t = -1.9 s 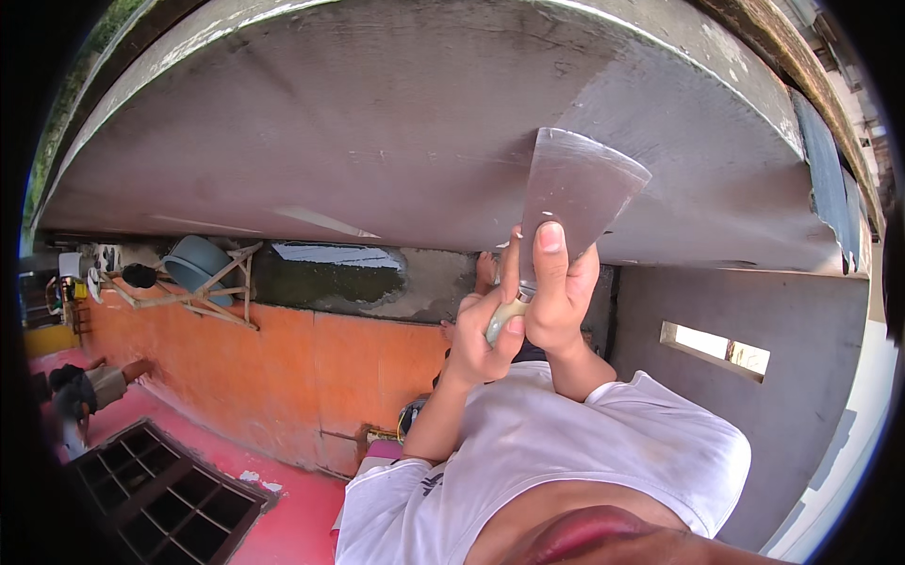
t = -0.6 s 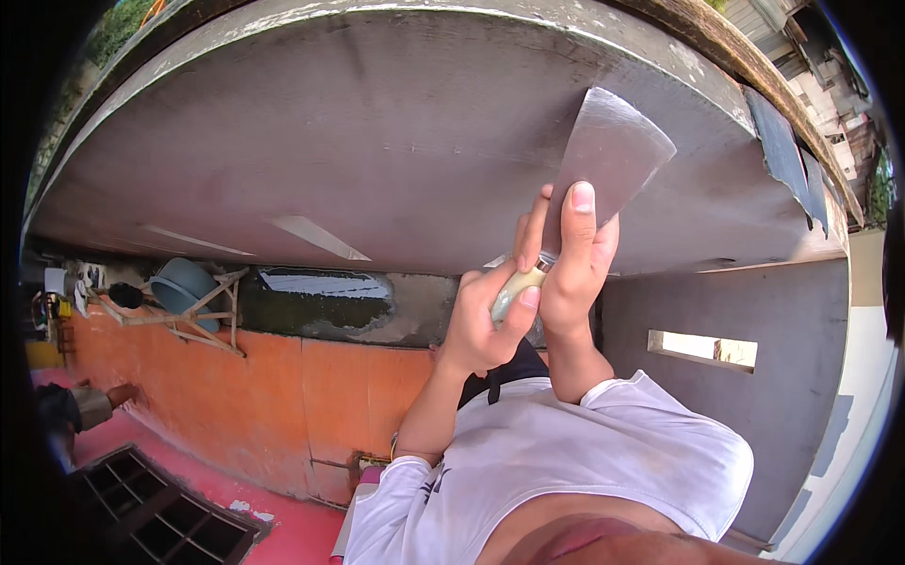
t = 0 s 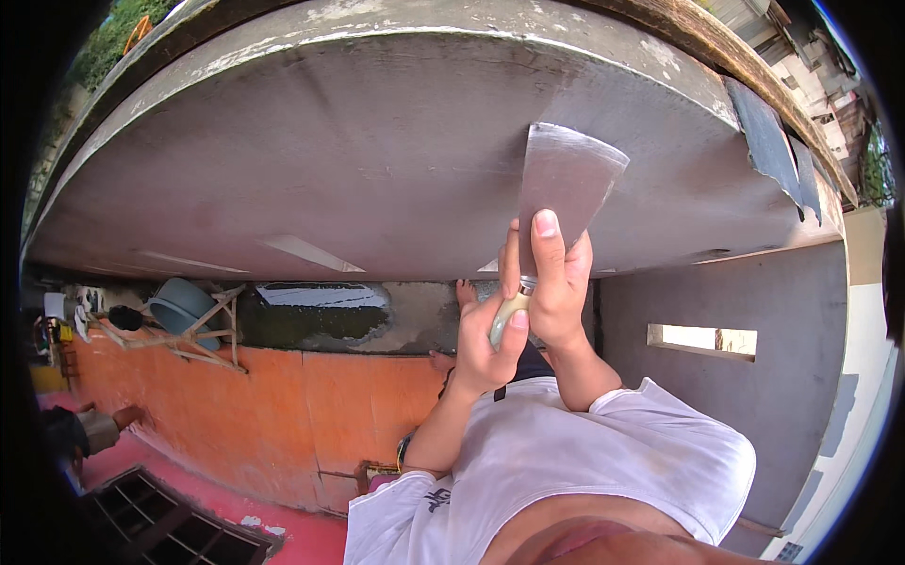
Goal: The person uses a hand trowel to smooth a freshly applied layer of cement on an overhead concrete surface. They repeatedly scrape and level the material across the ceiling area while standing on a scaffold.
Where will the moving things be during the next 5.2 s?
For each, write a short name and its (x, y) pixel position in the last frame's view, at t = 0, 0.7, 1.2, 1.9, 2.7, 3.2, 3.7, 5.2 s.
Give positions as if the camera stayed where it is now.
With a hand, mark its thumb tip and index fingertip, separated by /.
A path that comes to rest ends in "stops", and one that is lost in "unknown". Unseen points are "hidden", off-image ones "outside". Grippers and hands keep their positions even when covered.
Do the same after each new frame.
metal putty knife with cream handle: (553, 216) (571, 175) (567, 204) (576, 150) (532, 231) (554, 205) (534, 236) (533, 239)
left hand: (523, 316)/(526, 310) (531, 309)/(540, 294) (539, 311)/(542, 304) (546, 287)/(549, 273) (512, 310)/(517, 304) (518, 302)/(519, 294) (513, 311)/(515, 311) (519, 314)/(521, 318)
right hand: (547, 216)/(511, 226) (569, 186)/(521, 194) (570, 195)/(524, 207) (584, 151)/(531, 168) (524, 228)/(500, 239) (543, 214)/(512, 221) (528, 221)/(503, 234) (521, 232)/(500, 240)

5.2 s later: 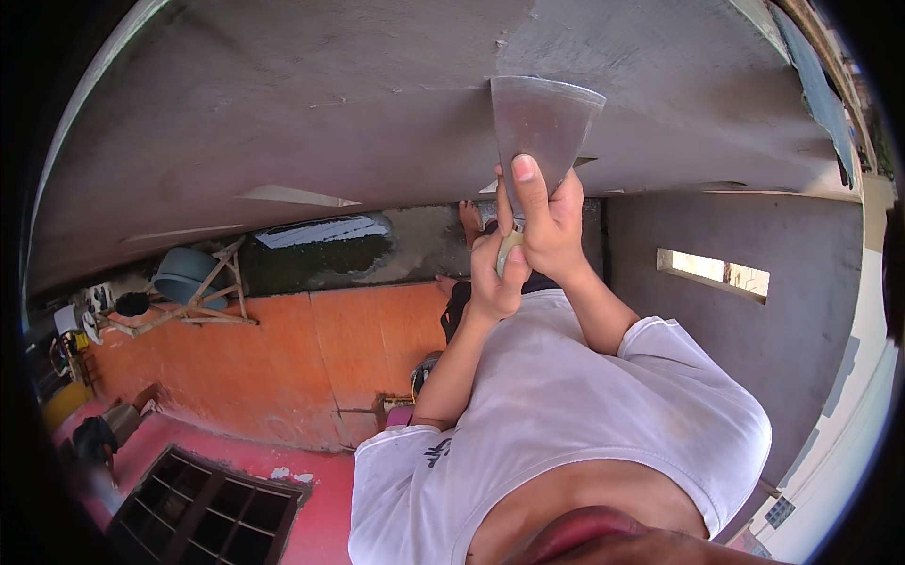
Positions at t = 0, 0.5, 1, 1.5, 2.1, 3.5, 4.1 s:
metal putty knife with cream handle: (534, 162) (533, 143) (534, 145) (529, 149) (515, 160) (497, 163) (459, 158)
left hand: (521, 249)/(524, 251) (520, 250)/(527, 252) (525, 246)/(533, 242) (518, 240)/(528, 238) (511, 245)/(520, 247) (503, 246)/(514, 243) (474, 244)/(488, 238)
right hand: (519, 157)/(495, 166) (517, 151)/(492, 162) (515, 150)/(494, 162) (511, 144)/(492, 156) (498, 156)/(479, 170) (486, 160)/(467, 178) (448, 159)/(432, 174)

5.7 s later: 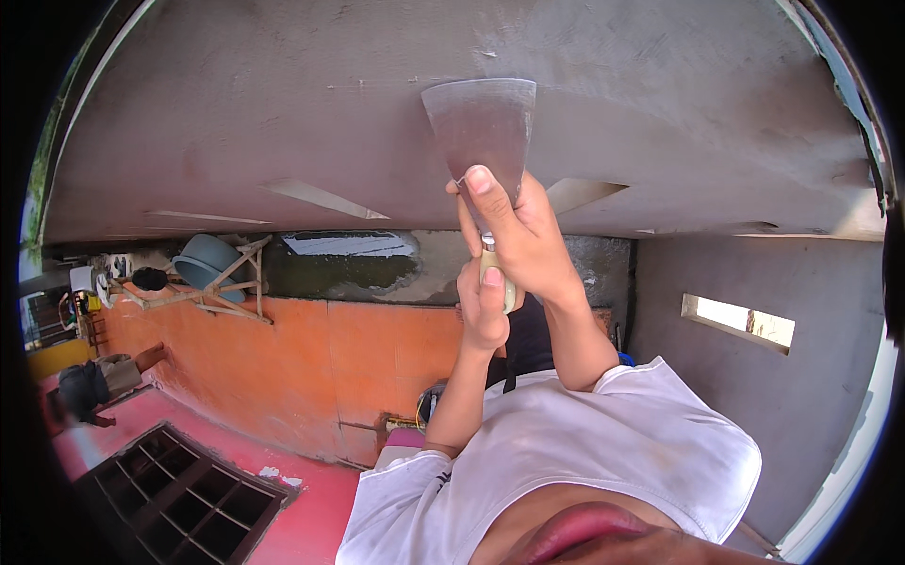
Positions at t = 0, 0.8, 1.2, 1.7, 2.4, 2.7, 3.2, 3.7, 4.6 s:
metal putty knife with cream handle: (485, 172) (545, 162) (547, 169) (540, 163) (557, 120) (584, 88) (579, 124) (572, 126) (503, 258)
left hand: (490, 270)/(509, 272) (524, 262)/(541, 266) (524, 254)/(541, 245) (513, 255)/(530, 244) (519, 249)/(536, 230) (534, 236)/(545, 229) (533, 248)/(551, 245) (524, 245)/(546, 256) (486, 291)/(500, 303)
right hand: (474, 168)/(455, 200) (544, 176)/(521, 164) (536, 164)/(516, 164) (526, 162)/(502, 146) (548, 131)/(525, 127) (570, 111)/(540, 108) (575, 108)/(537, 116) (573, 105)/(534, 112) (493, 232)/(491, 240)

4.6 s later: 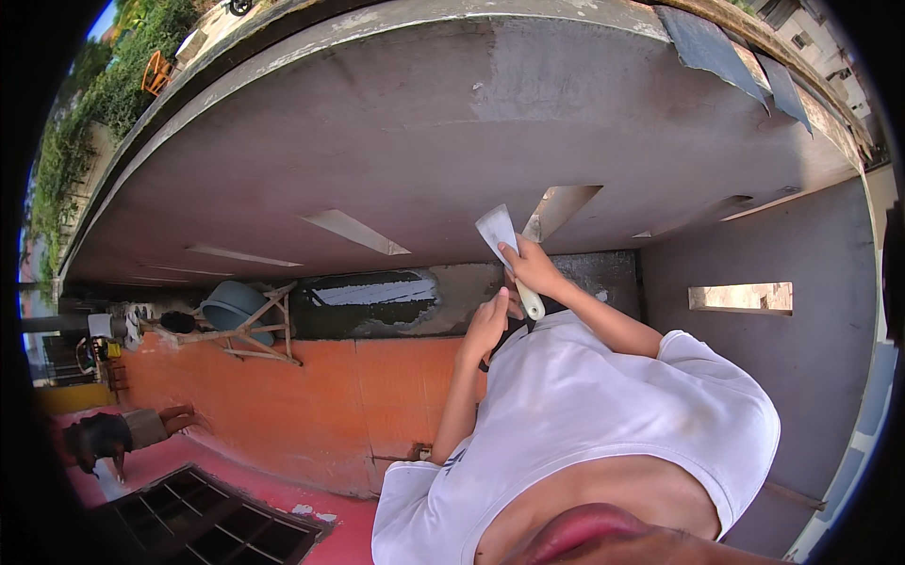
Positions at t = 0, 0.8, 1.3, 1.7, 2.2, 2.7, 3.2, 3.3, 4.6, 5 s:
metal putty knife with cream handle: (509, 256) (507, 187) (438, 254) (437, 280) (408, 198) (430, 171) (469, 369) (470, 378) (522, 365) (519, 371)
left hand: (500, 289)/(514, 300) (460, 362)/(460, 363) (441, 370)/(445, 369) (453, 385)/(456, 386) (449, 400)/(454, 398) (464, 410)/(469, 408) (443, 404)/(445, 397) (442, 400)/(442, 391) (503, 375)/(477, 359) (511, 376)/(480, 360)
right hand: (499, 236)/(499, 244) (498, 182)/(494, 202) (436, 233)/(436, 253) (424, 248)/(424, 265) (401, 200)/(397, 212) (429, 173)/(423, 186) (476, 375)/(470, 371) (481, 382)/(471, 377) (533, 373)/(520, 364) (531, 370)/(520, 374)

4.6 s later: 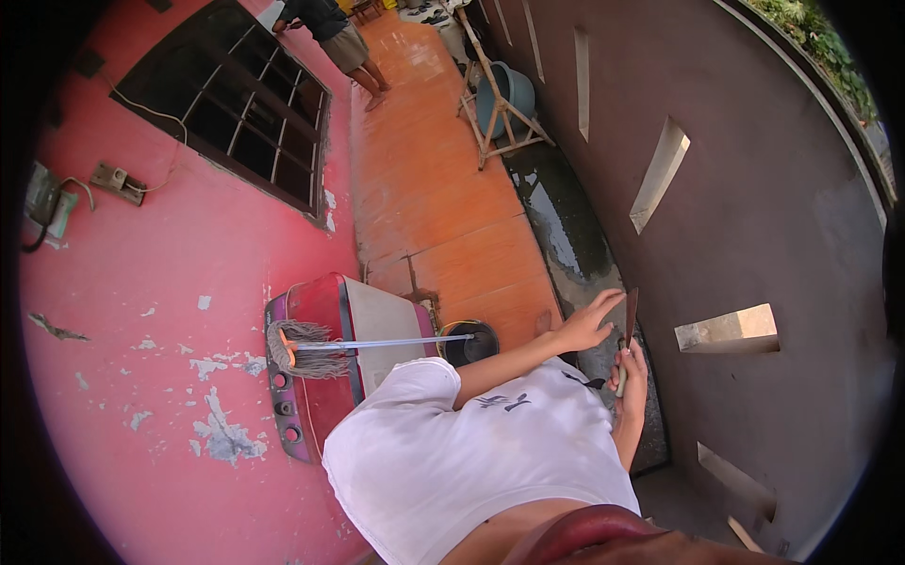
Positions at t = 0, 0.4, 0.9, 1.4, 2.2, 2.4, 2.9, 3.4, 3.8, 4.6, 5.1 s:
metal putty knife with cream handle: (628, 339) (623, 337) (587, 301) (550, 278) (644, 346) (632, 357) (609, 347) (669, 339) (751, 289) (782, 267) (782, 262)
left hand: (608, 326)/(622, 294) (608, 334)/(626, 296) (583, 294)/(595, 257) (552, 276)/(553, 252) (644, 337)/(676, 315) (640, 348)/(671, 327) (602, 339)/(636, 330) (666, 309)/(691, 296) (769, 264)/(773, 297) (802, 243)/(781, 279) (804, 240)/(781, 273)
right hand: (625, 351)/(624, 338) (627, 347)/(618, 340) (584, 305)/(578, 314) (604, 305)/(595, 300) (665, 387)/(650, 378) (649, 371)/(631, 363) (613, 342)/(619, 334) (659, 347)/(675, 351) (735, 303)/(752, 305) (762, 276)/(775, 286) (753, 279)/(763, 282)

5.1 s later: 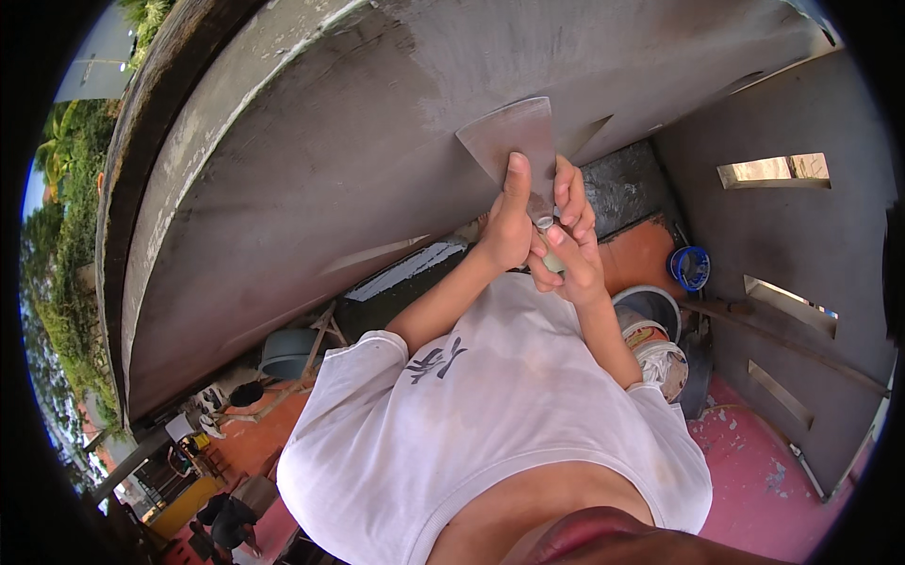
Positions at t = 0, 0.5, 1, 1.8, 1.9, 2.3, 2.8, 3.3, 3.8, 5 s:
metal putty knife with cream handle: (526, 174) (511, 178) (510, 183) (520, 176) (520, 170) (517, 168) (520, 172) (546, 164) (488, 147) (551, 164)
left hand: (506, 151)/(554, 196) (498, 147)/(543, 194) (501, 147)/(537, 202) (522, 146)/(548, 196) (524, 143)/(550, 193) (520, 141)/(546, 192) (511, 137)/(547, 188) (545, 131)/(573, 184) (491, 113)/(536, 182) (552, 129)/(575, 189)
right hand: (550, 229)/(545, 192) (531, 231)/(525, 185) (530, 238)/(525, 212) (544, 232)/(545, 208) (545, 229)/(546, 203) (545, 221)/(542, 194) (550, 228)/(542, 219) (576, 222)/(557, 178) (534, 228)/(522, 189) (574, 225)/(574, 214)

